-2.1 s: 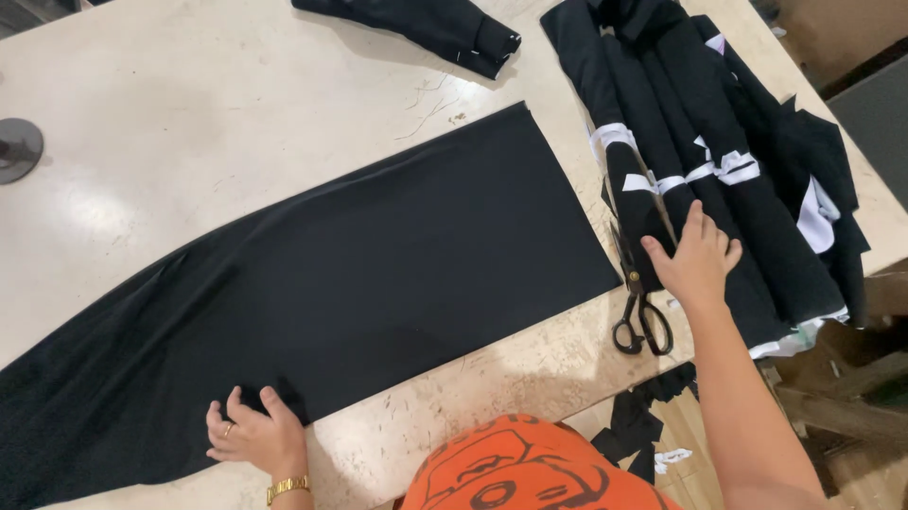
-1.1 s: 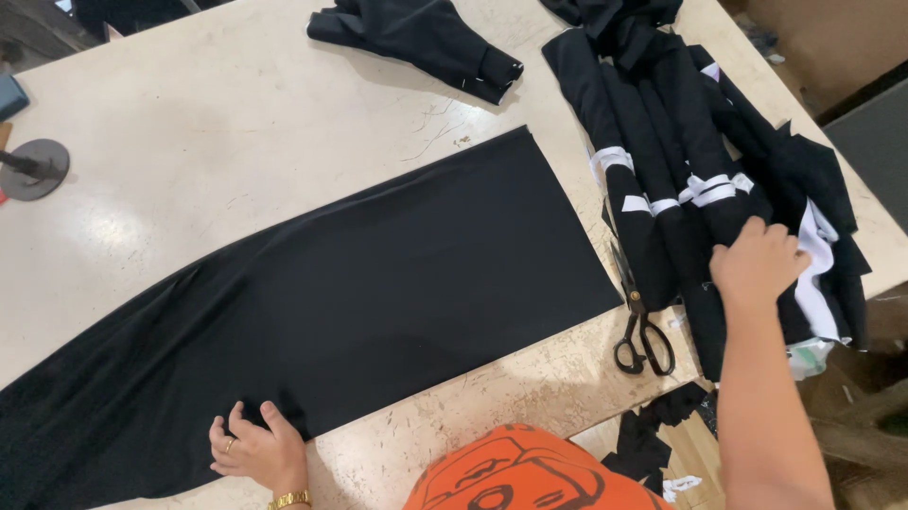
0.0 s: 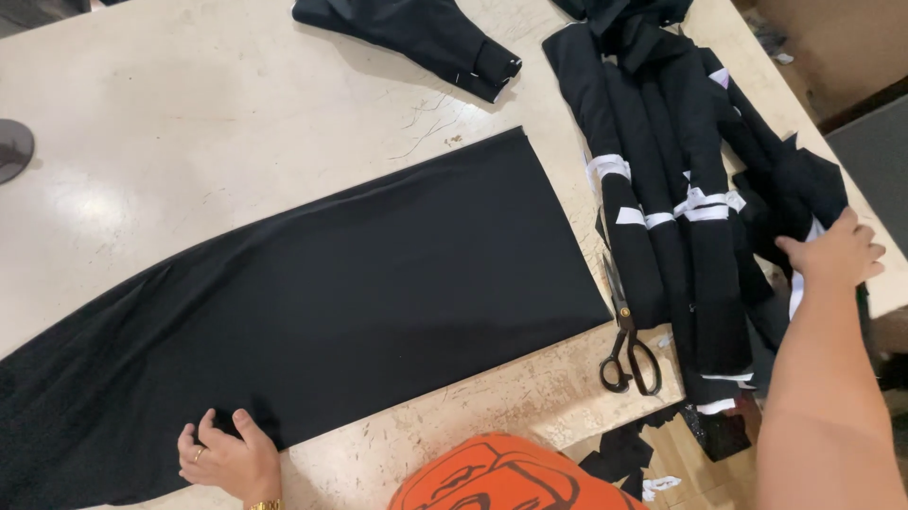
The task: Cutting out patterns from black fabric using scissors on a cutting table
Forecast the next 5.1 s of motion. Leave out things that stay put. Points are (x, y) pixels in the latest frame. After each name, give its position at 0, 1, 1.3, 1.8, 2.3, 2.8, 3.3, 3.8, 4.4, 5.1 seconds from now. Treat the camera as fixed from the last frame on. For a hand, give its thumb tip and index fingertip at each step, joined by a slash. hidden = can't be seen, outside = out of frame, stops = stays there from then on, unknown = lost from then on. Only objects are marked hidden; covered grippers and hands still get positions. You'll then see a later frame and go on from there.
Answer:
black tailor's scissors: (624, 322) (624, 322) (624, 322) (624, 322) (627, 321) (625, 321) (626, 342) (636, 372) (625, 309) (612, 288)
large folded black fabric: (335, 309) (335, 309) (335, 309) (335, 309) (335, 309) (335, 309) (335, 309) (316, 312) (289, 385) (317, 322)
left hand: (236, 410)/(210, 416) (234, 416)/(209, 418) (233, 419)/(206, 421) (261, 422)/(218, 418) (288, 426)/(242, 411) (282, 429)/(239, 418) (286, 420)/(240, 406) (307, 377)/(251, 362) (534, 501)/(519, 412) (403, 334)/(341, 325)
right hand: (785, 238)/(850, 214) (675, 299)/(687, 274) (519, 372)/(519, 340) (530, 389)/(540, 341) (609, 372)/(625, 352) (615, 379)/(639, 356) (631, 386)/(628, 372) (646, 423)/(638, 406) (636, 343)/(650, 358) (624, 311)/(635, 327)

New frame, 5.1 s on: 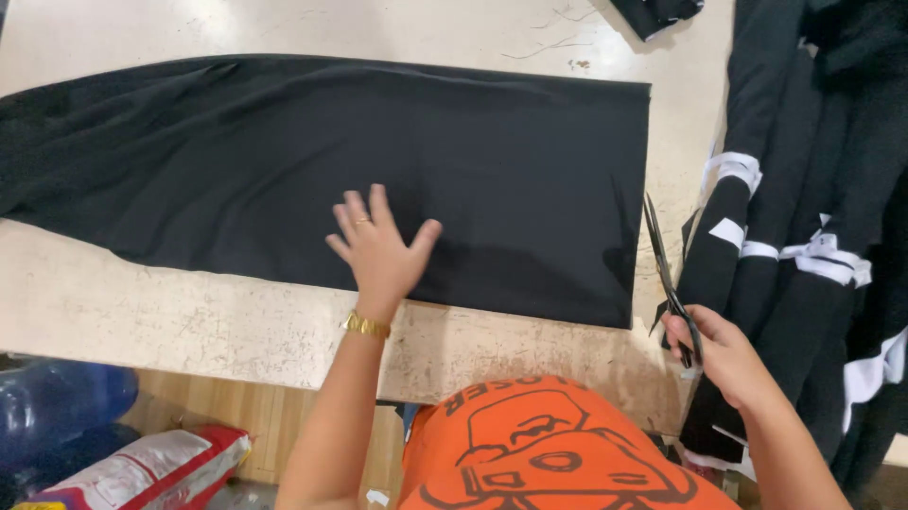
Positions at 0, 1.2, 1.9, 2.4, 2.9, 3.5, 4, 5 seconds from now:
black tailor's scissors: (670, 290) (640, 348) (621, 327) (618, 325) (616, 327) (612, 329) (602, 322) (569, 291)
left hand: (439, 227)/(383, 189) (465, 294)/(409, 249) stops
right hand: (671, 317)/(673, 339) (653, 379)/(671, 384) (632, 356)/(654, 360) (631, 358)/(658, 360) (630, 360)/(654, 364) (624, 362)/(652, 367) (612, 352)/(635, 364) (570, 319)/(597, 337)

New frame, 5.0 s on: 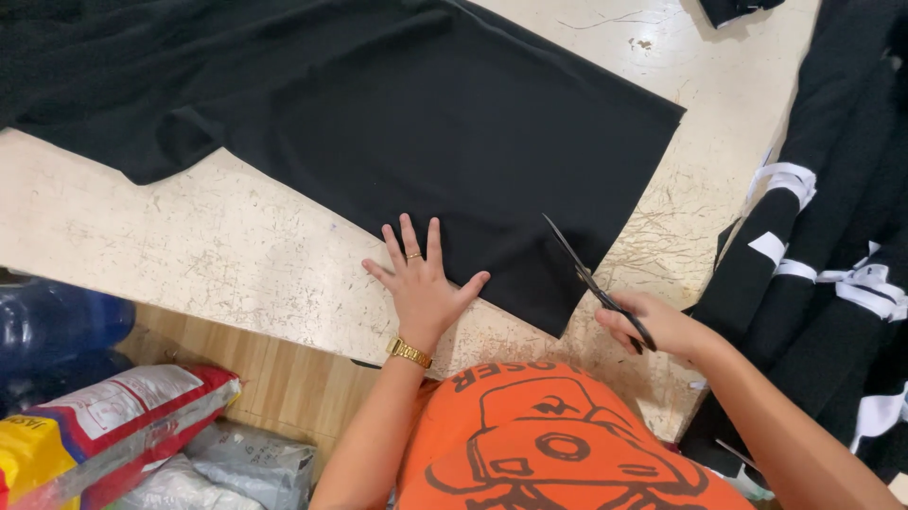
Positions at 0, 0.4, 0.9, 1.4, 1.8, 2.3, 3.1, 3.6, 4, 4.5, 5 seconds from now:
black tailor's scissors: (594, 286) (586, 281) (573, 250) (563, 232) (555, 219) (539, 187) (525, 146) (506, 117) (486, 97) (470, 89) (449, 83)
large folded black fabric: (387, 122) (386, 124) (383, 122) (380, 121) (378, 124) (367, 118) (354, 110) (346, 107) (342, 105) (339, 105) (329, 99)
right hand: (591, 314)/(616, 337) (581, 312)/(606, 329) (572, 279)/(597, 297) (557, 261)/(592, 281) (555, 248)/(587, 263) (537, 214)/(574, 226) (537, 175)/(573, 174) (530, 140)/(565, 128) (510, 116)/(546, 89) (499, 103)/(525, 78) (484, 93)/(502, 66)

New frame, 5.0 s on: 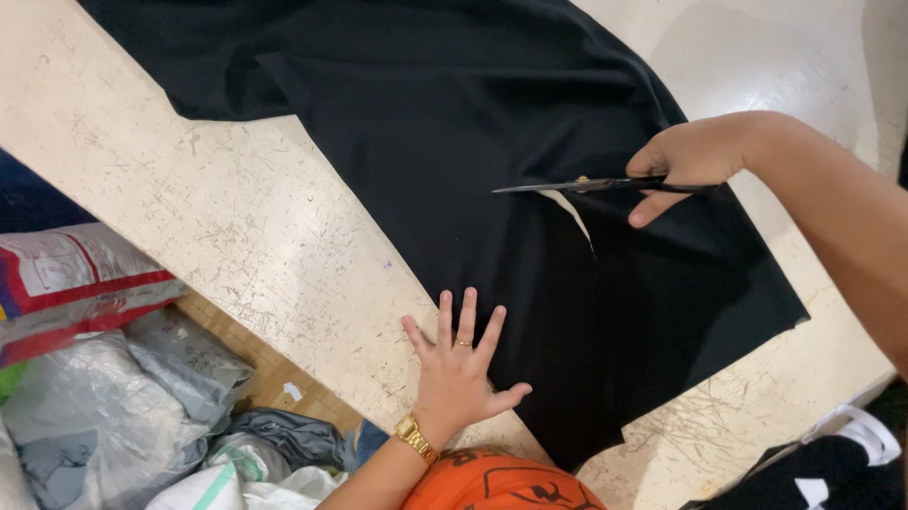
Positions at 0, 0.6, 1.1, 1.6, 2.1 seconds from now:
black tailor's scissors: (593, 184) (560, 173) (537, 170) (513, 170) (491, 179)
right hand: (629, 223)/(664, 203) (612, 210)/(636, 174) (585, 204)/(615, 166) (561, 201)/(585, 167) (538, 210)/(566, 166)

